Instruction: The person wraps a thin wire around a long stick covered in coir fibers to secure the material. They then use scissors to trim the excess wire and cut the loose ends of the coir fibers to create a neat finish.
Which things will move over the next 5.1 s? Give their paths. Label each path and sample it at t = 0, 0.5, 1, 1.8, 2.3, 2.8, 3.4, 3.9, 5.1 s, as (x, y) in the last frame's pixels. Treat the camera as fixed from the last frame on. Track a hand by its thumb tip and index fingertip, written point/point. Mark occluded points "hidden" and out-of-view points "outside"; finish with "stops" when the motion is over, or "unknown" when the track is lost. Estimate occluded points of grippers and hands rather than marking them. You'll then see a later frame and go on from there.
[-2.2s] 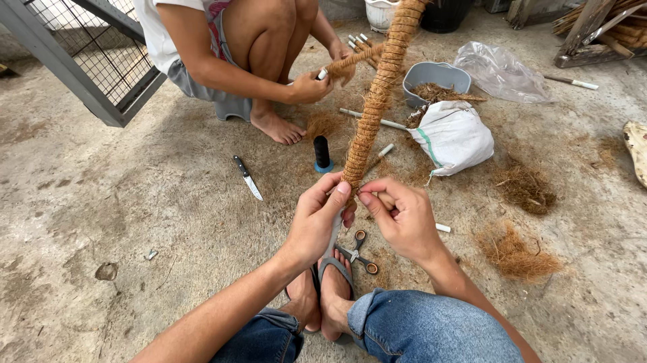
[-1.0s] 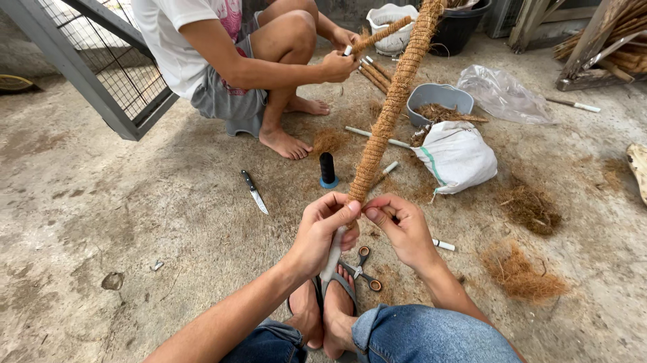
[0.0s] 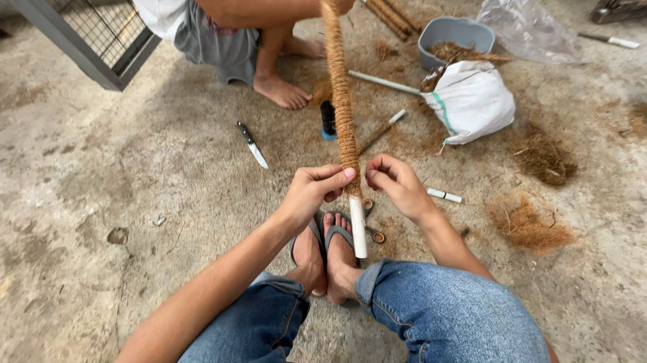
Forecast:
coir-wrapped white pipe: (344, 121) (326, 203) (318, 218) (316, 217) (307, 171) (325, 138) (346, 96) (341, 98) (377, 79)
left hand: (349, 173)/(354, 180) (330, 216)/(327, 222) (312, 240)/(315, 242) (315, 234)/(315, 228) (317, 220)/(323, 203) (324, 210)/(325, 182) (352, 180)/(346, 147) (346, 179)/(350, 147) (345, 172)/(354, 142)
right hand: (372, 175)/(370, 178) (346, 219)/(341, 220) (331, 236)/(325, 234) (330, 222)/(327, 222) (383, 179)/(384, 179) (388, 169)/(385, 169) (367, 180)/(366, 174) (369, 177)/(370, 170) (372, 225)/(364, 205)

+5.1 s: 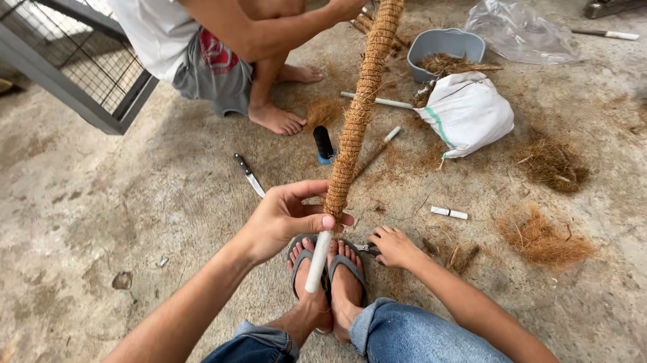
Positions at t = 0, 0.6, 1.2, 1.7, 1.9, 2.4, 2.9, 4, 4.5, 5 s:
coir-wrapped white pipe: (357, 123) (349, 126) (344, 128) (326, 100) (343, 99) (339, 101) (307, 76) (278, 196) (288, 206) (311, 251)
black-handled scissors: (370, 248) (372, 248) (382, 241) (370, 224) (348, 233) (340, 214) (391, 194) (504, 227) (489, 224) (495, 223)
left hand: (332, 221)/(341, 186) (331, 217)/(345, 179) (328, 216)/(344, 178) (320, 195)/(308, 149) (323, 193)/(313, 149) (327, 191)/(316, 146) (319, 184)/(306, 146) (410, 180)/(398, 153) (406, 181)/(398, 162) (439, 222)/(427, 189)
right hand: (379, 260)/(369, 239) (380, 257)/(375, 242) (385, 248)/(384, 240) (353, 255)/(348, 214) (358, 268)/(330, 236) (354, 241)/(322, 221) (381, 220)/(373, 199) (479, 259)/(503, 207) (478, 255)/(501, 206) (475, 257)/(504, 210)

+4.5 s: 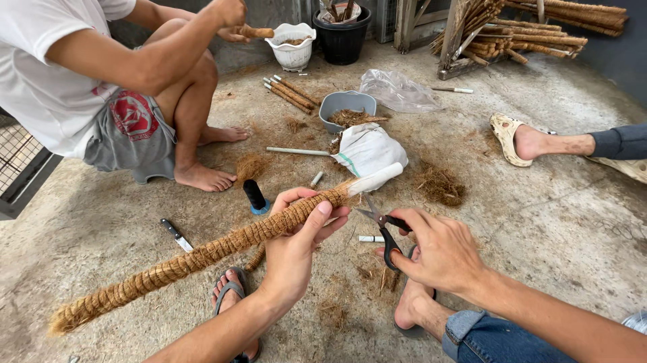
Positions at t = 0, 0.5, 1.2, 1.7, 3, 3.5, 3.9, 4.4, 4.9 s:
coir-wrapped white pipe: (231, 244) (257, 275) (275, 272) (295, 286) (286, 286) (284, 291) (283, 297) (284, 305) (244, 303)
black-handled scissors: (383, 226) (385, 222) (394, 221) (385, 224) (407, 217) (402, 226) (405, 231) (424, 236) (414, 254)
left hand: (322, 206)/(315, 194) (349, 229)/(337, 209) (347, 226)/(338, 206) (360, 239)/(357, 223) (345, 241)/(351, 231) (345, 245)/(351, 234) (343, 253)/(352, 244) (335, 282)/(353, 272) (348, 271)/(358, 265)
right hand: (387, 255)/(394, 215) (384, 255)/(395, 217) (390, 255)/(402, 218) (385, 256)/(395, 223) (415, 246)/(415, 208) (412, 252)/(412, 216) (422, 259)/(414, 220) (444, 265)/(431, 220) (441, 279)/(421, 239)

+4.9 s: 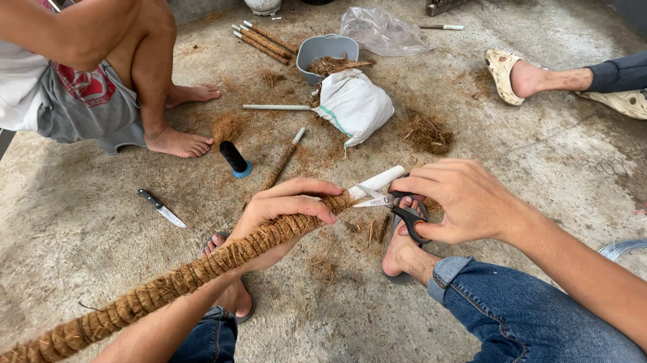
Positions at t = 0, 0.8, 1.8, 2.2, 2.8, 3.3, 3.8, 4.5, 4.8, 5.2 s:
coir-wrapped white pipe: (207, 268) (222, 254) (215, 247) (234, 251) (241, 255) (244, 253) (266, 262) (282, 261) (275, 259) (281, 261)
black-handled scissors: (391, 204) (400, 171) (384, 185) (384, 186) (392, 181) (387, 181) (389, 187) (384, 185) (393, 178) (389, 177)
left hand: (320, 226)/(330, 219) (324, 211)/(326, 192) (322, 200)/(317, 176) (327, 207)/(327, 186) (320, 210)/(323, 195) (324, 213)/(328, 197) (313, 218)/(335, 209) (313, 221)/(339, 212) (311, 217)/(335, 206) (314, 220)/(340, 209)
right hand: (419, 227)/(398, 187) (402, 203)/(402, 172) (401, 214)/(398, 175) (402, 213)/(397, 174) (411, 211)/(402, 169) (397, 202)/(386, 181) (414, 217)/(400, 180) (406, 208)/(394, 180) (415, 206)/(402, 171) (407, 196)/(396, 170)

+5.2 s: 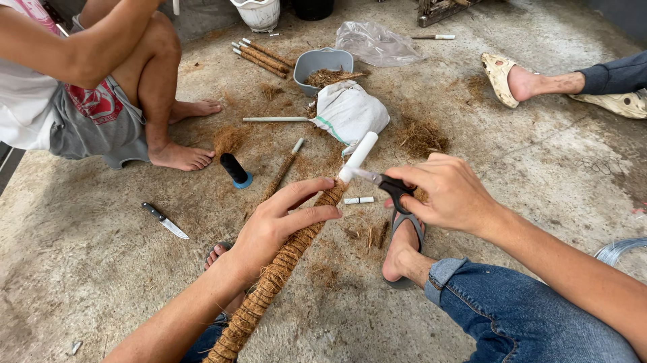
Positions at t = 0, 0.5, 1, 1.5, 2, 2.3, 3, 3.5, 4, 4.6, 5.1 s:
coir-wrapped white pipe: (281, 264) (293, 259) (296, 260) (301, 256) (256, 251) (257, 255) (264, 256) (255, 248) (276, 259) (260, 261) (272, 264)
black-handled scissors: (384, 183) (379, 193) (380, 196) (384, 185) (378, 184) (376, 190) (378, 182) (379, 186) (378, 194) (384, 185) (384, 196)
left hand: (313, 225)/(337, 213) (314, 219)/(336, 201) (316, 220)/(338, 203) (321, 221)/(342, 205) (330, 205)/(328, 185) (335, 207)/(334, 187) (334, 209)/(334, 189) (327, 197)/(324, 179) (325, 216)/(337, 195) (322, 210)/(326, 193) (320, 224)/(336, 206)
right hand: (402, 200)/(391, 175) (395, 216)/(386, 189) (393, 226)/(382, 195) (398, 204)/(385, 181) (396, 210)/(388, 179) (397, 214)/(383, 184) (393, 201)/(382, 179) (399, 211)/(389, 182) (397, 220)/(385, 193) (406, 209)/(394, 175) (404, 219)/(391, 185)

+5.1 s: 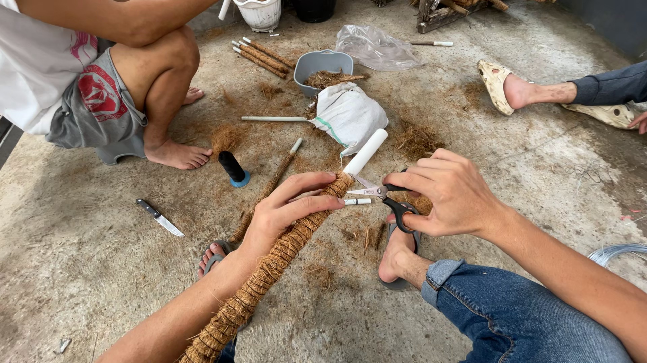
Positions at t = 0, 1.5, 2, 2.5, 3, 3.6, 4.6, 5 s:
coir-wrapped white pipe: (275, 260) (213, 234) (221, 202) (219, 195) (206, 189) (206, 200) (267, 175) (259, 172)
black-handled scissors: (384, 195) (379, 173) (375, 176) (383, 167) (372, 168) (368, 180) (359, 177) (361, 178)
left hand: (323, 221)/(339, 203) (338, 185)/(331, 161) (327, 176)/(320, 156) (316, 169)/(312, 148) (319, 164)/(321, 159) (310, 160)/(310, 151) (289, 171)/(293, 161) (289, 163)/(290, 155)
right hand: (403, 218)/(391, 184) (382, 198)/(381, 178) (374, 207)/(381, 178) (375, 192)/(383, 169) (378, 194)/(384, 167) (366, 212)/(376, 186) (365, 214)/(372, 192) (367, 212)/(373, 192)

